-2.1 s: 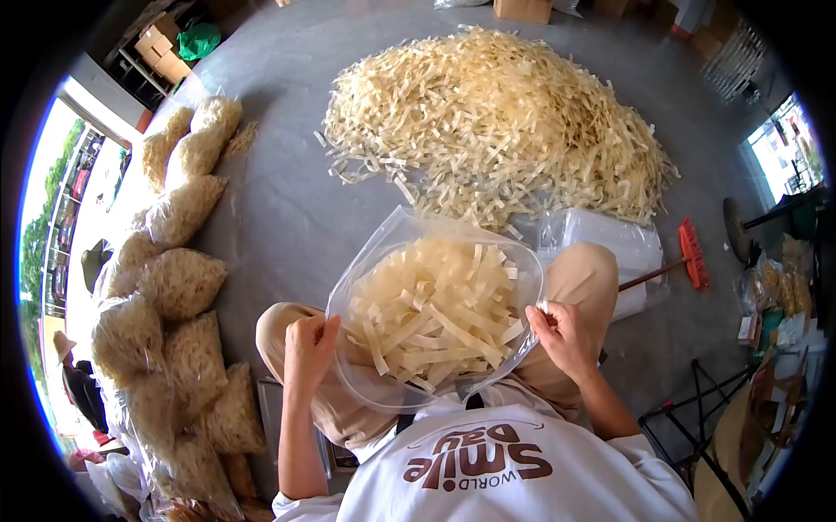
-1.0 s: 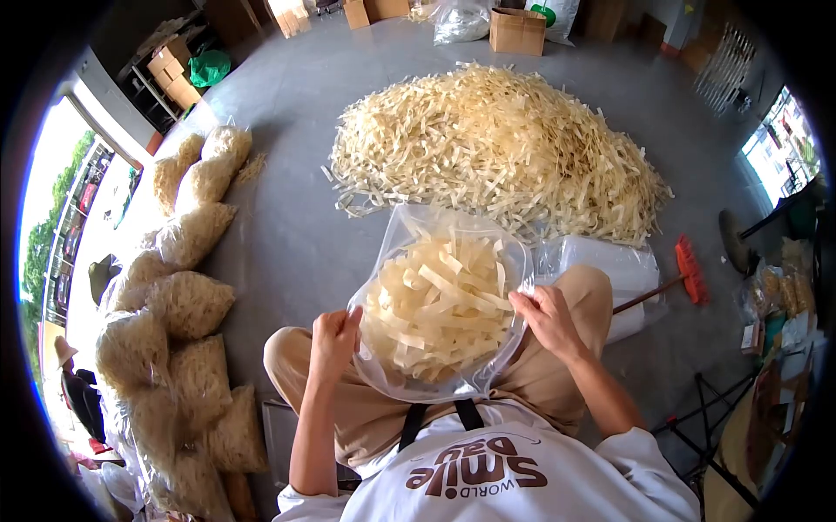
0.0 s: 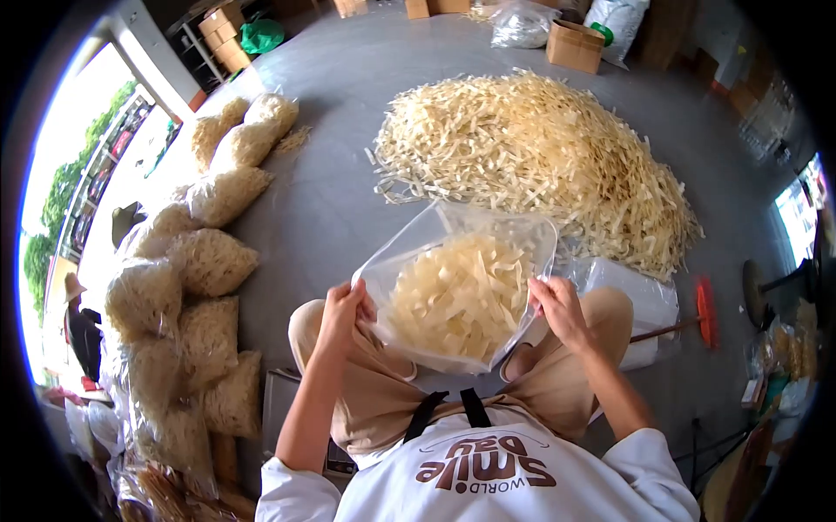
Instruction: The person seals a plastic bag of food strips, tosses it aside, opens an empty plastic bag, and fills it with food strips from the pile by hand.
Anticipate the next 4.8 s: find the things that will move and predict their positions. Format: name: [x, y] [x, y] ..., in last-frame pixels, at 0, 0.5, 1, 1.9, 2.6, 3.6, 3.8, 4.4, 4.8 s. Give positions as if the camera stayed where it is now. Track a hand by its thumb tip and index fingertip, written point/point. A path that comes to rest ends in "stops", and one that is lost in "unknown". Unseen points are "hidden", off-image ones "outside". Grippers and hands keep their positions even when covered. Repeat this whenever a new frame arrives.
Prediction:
clear zip bag filled with food strips: [457, 290] [293, 222] [205, 358] [227, 420] [221, 413] stops
left hand: [361, 279]/[367, 302] [130, 238]/[140, 257] [97, 392]/[105, 397] [171, 487]/[182, 491] [162, 479]/[147, 485] [317, 354]/[291, 318] [350, 327]/[334, 292] [362, 284]/[354, 274] [367, 283]/[359, 275]
right hand: [532, 279]/[533, 302] [326, 109]/[333, 146] [190, 297]/[204, 307] [198, 402]/[215, 403] [243, 298]/[255, 308] [483, 223]/[494, 201] [517, 277]/[531, 250] [491, 270]/[500, 272] [494, 273]/[498, 276]

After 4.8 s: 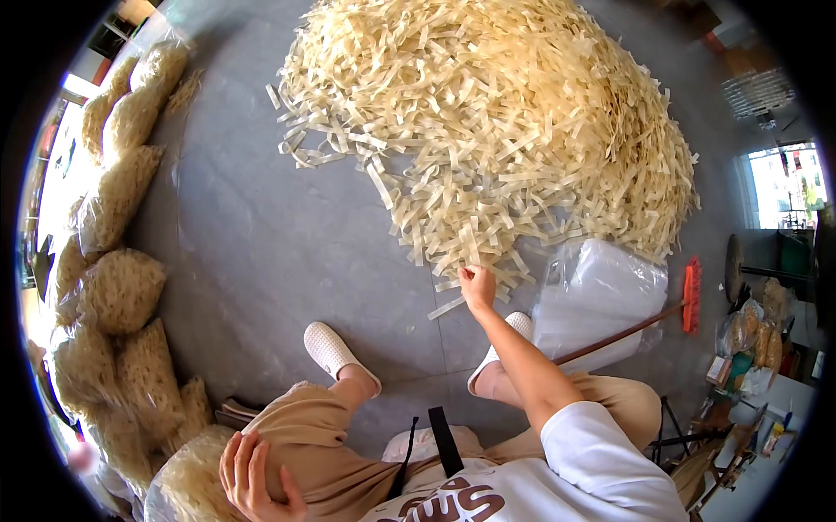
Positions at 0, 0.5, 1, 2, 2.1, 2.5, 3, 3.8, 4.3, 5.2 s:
small handful of pale food strips: hidden hidden hidden hidden hidden hidden [506, 256] [494, 274] [493, 273] hidden
left hand: [280, 465]/[263, 444] [275, 463]/[258, 442] [272, 469]/[253, 445] [273, 462]/[255, 439] [279, 468]/[261, 445] [289, 486]/[270, 468] [286, 487]/[267, 468] [283, 471]/[265, 445] [286, 485]/[269, 470] outside
right hand: [459, 268]/[463, 269] [439, 275]/[438, 280] [218, 296]/[233, 210] [482, 246]/[472, 230] [501, 226]/[493, 218] [539, 208]/[534, 200] [501, 276]/[504, 262] [479, 292]/[498, 263] [482, 257]/[485, 248] unknown

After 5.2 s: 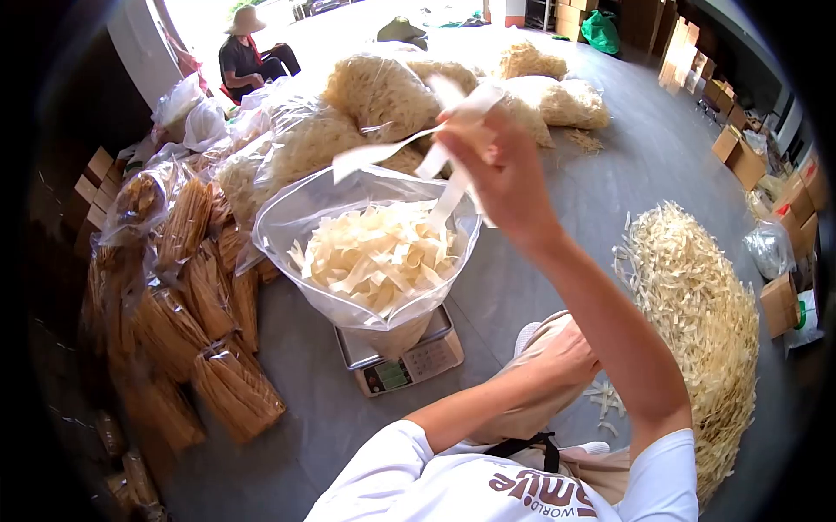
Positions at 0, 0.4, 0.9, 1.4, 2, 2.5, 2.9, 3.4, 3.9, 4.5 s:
clear zip bag filled with food strips: [371, 258] [371, 258] [371, 258] [371, 258] [424, 249] [638, 255] [654, 339] [653, 385] [690, 374] [629, 389]
left hand: [608, 358]/[602, 348] [603, 352]/[607, 337] [601, 354]/[608, 335] [534, 410]/[564, 378] [364, 159]/[367, 176] [611, 154]/[605, 171] [670, 267]/[660, 281] [692, 359]/[682, 369] [685, 313]/[677, 327] [649, 321]/[637, 328]
right hand: [437, 143]/[449, 126] [480, 172]/[473, 168] [542, 192]/[534, 187] [511, 214]/[510, 204] [553, 246]/[544, 257] [723, 310]/[711, 312] [719, 389]/[710, 389] [712, 409]/[706, 406] [746, 425]/[740, 421] [684, 462]/[670, 463]

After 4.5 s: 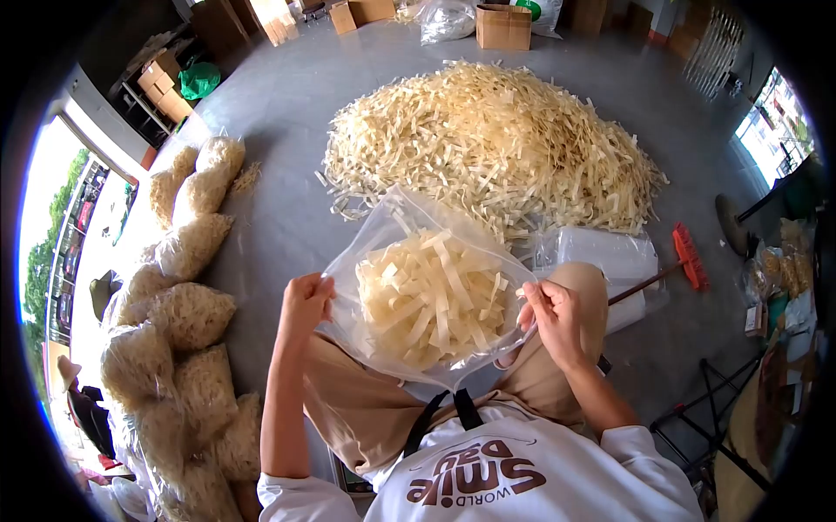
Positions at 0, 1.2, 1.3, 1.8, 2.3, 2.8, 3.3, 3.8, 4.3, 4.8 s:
clear zip bag filled with food strips: [428, 292] [436, 296] [435, 295] [437, 293] [436, 292] [436, 291] [436, 284] [452, 304] [456, 307] [449, 321]
left hand: [330, 279]/[331, 298] [464, 394]/[449, 405] [463, 393]/[448, 406] [458, 404]/[448, 412] [451, 395]/[440, 405] [444, 389]/[433, 403] [446, 350]/[433, 362] [459, 415]/[457, 417] [459, 421]/[447, 431] [454, 415]/[437, 424]
right hand: [528, 284]/[520, 300] [479, 382]/[475, 377] [477, 383]/[473, 379] [465, 394]/[449, 384] [454, 384]/[454, 376] [453, 343]/[449, 339] [448, 339]/[443, 331] [460, 401]/[454, 394] [456, 377]/[453, 374] [453, 344]/[452, 339]

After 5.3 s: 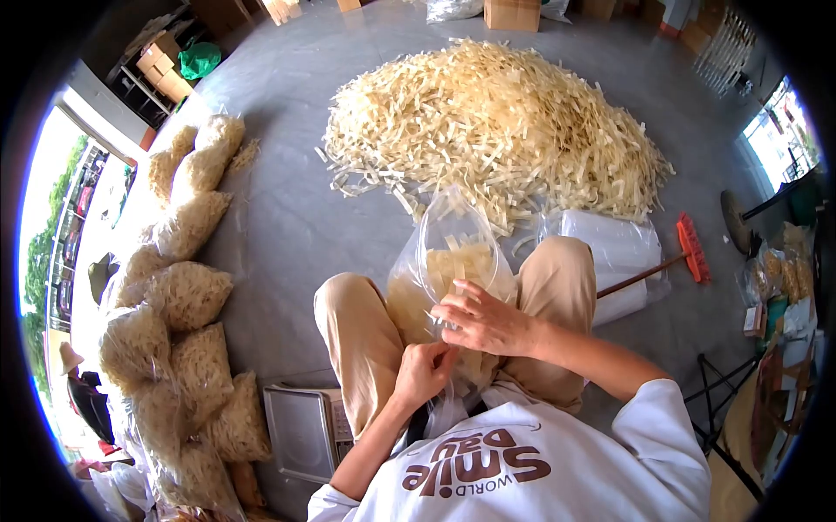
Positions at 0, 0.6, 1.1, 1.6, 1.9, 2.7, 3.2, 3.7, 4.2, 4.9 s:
clear zip bag filled with food strips: [451, 290] [448, 305] [450, 297] [449, 304] [453, 293] [451, 297] [454, 311] [456, 311] [454, 309] [460, 319]
left hand: [453, 352]/[446, 358] [455, 363]/[447, 372] [455, 358]/[448, 366] [456, 360]/[446, 374] [458, 362]/[448, 372] [457, 317]/[447, 325] [464, 350]/[454, 361] [464, 351]/[452, 361] [463, 360]/[459, 363] [434, 342]/[411, 322]
right hand: [455, 338]/[453, 334] [459, 311]/[445, 309] [459, 325]/[453, 325] [462, 301]/[453, 302] [463, 336]/[452, 336] [457, 307]/[449, 305] [466, 297]/[459, 299] [466, 214]/[462, 216] [486, 152]/[487, 150] [482, 222]/[478, 232]

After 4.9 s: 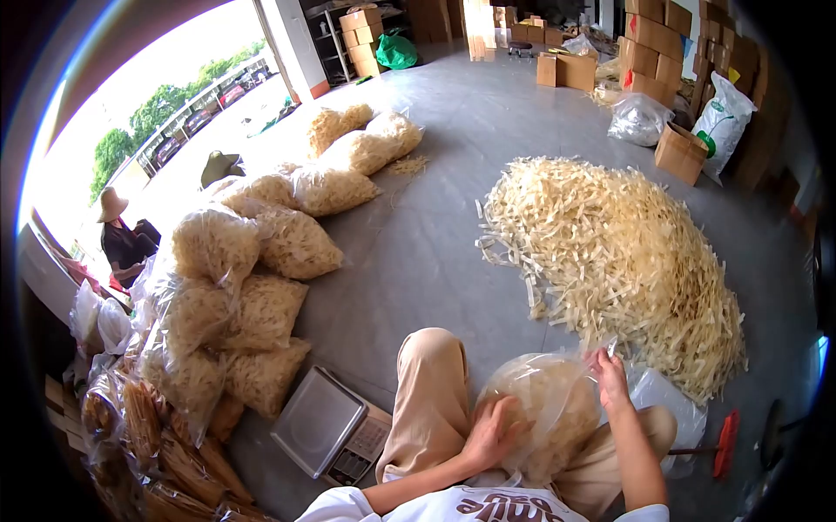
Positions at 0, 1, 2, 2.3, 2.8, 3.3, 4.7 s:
clear zip bag filled with food strips: [538, 415] [477, 363] [318, 121] hidden hidden hidden hidden
left hand: [519, 424]/[511, 398] [416, 366]/[459, 372] [416, 306]/[427, 311] [451, 314]/[457, 342] [523, 318]/[522, 350] [539, 358]/[542, 343] [553, 345]/[552, 335]
right hand: [599, 349]/[592, 356] [421, 270]/[416, 281] [629, 386]/[631, 367] [685, 420]/[688, 408] [633, 467]/[634, 463] [609, 433]/[614, 425] [592, 436]/[597, 436]

